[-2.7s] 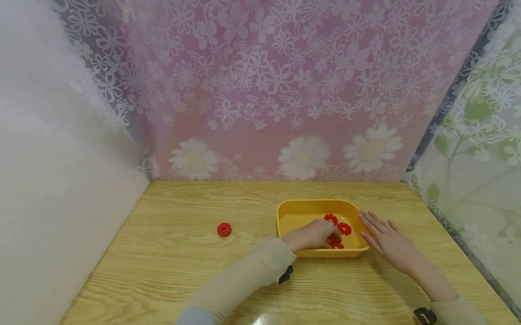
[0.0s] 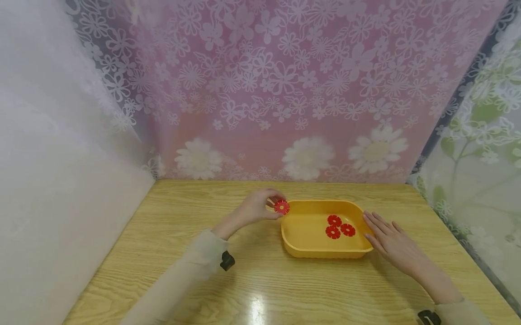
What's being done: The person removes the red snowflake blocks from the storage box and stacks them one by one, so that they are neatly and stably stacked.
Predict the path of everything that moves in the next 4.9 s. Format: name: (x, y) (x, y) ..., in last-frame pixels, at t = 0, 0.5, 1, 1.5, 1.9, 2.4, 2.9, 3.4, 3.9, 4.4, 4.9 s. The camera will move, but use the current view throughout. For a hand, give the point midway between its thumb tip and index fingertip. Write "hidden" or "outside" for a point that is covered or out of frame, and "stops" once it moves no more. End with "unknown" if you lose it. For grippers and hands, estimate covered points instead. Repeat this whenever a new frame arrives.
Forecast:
red snowflake block: (282, 208) (261, 206) (238, 207) (229, 213) (227, 220) (227, 224) stops
left hand: (289, 208) (269, 207) (246, 208) (238, 214) (235, 221) (235, 226) (235, 227) (236, 227) (235, 227) (236, 212) (256, 203)

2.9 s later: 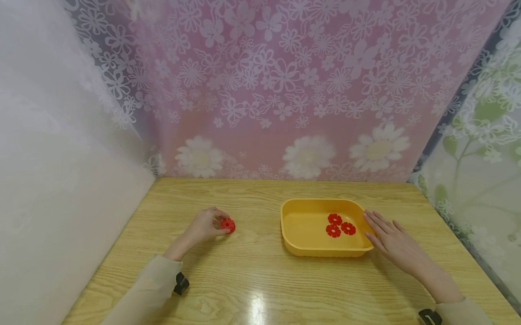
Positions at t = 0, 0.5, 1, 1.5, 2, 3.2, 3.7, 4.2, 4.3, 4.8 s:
left hand: (235, 225) (236, 226) (236, 225) (237, 211) (256, 202) (335, 214) (345, 228) (340, 238) stops

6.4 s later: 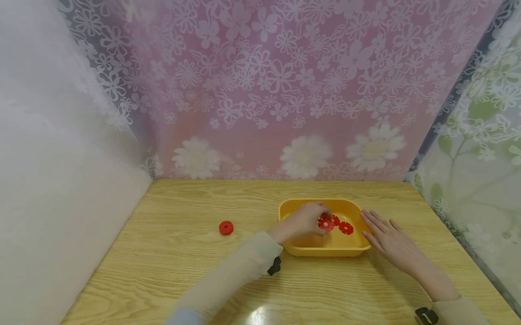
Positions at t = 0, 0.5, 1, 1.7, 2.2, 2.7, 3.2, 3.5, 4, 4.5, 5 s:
red snowflake block: (326, 224) (312, 215) (295, 210) (266, 208) (245, 207) (230, 209) (226, 217) (225, 222) stops
left hand: (334, 226) (321, 217) (304, 211) (276, 208) (255, 207) (240, 210) (235, 218) (233, 223) stops

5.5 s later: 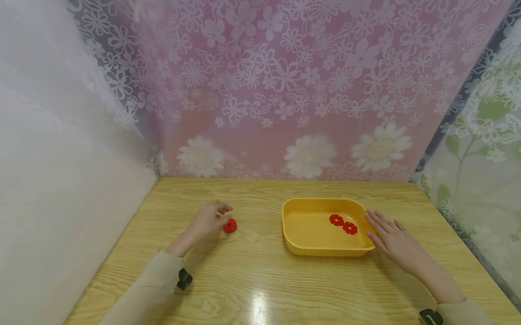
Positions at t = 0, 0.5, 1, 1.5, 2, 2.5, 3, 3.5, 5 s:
red snowflake block: (336, 219) (336, 219) (336, 219) (336, 219) (336, 219) (336, 219) (337, 221) (334, 222) (325, 214)
left hand: (238, 214) (254, 203) (294, 203) (333, 213) (349, 221) (349, 222) (345, 223) (340, 228) (333, 215)

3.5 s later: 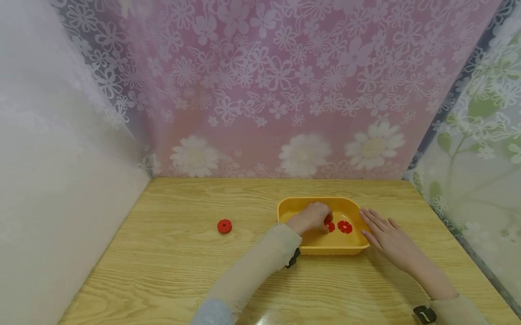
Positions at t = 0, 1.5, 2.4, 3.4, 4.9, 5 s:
red snowflake block: (329, 221) (320, 213) (285, 205) (241, 210) (224, 223) (224, 223)
left hand: (335, 227) (328, 214) (293, 206) (249, 211) (231, 225) (232, 225)

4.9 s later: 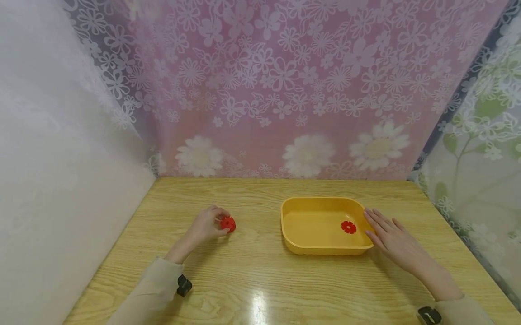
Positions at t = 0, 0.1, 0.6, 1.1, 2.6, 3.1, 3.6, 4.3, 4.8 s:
left hand: (235, 224) (235, 224) (236, 225) (236, 225) (256, 200) (296, 199) (330, 205) (356, 217) (361, 222)

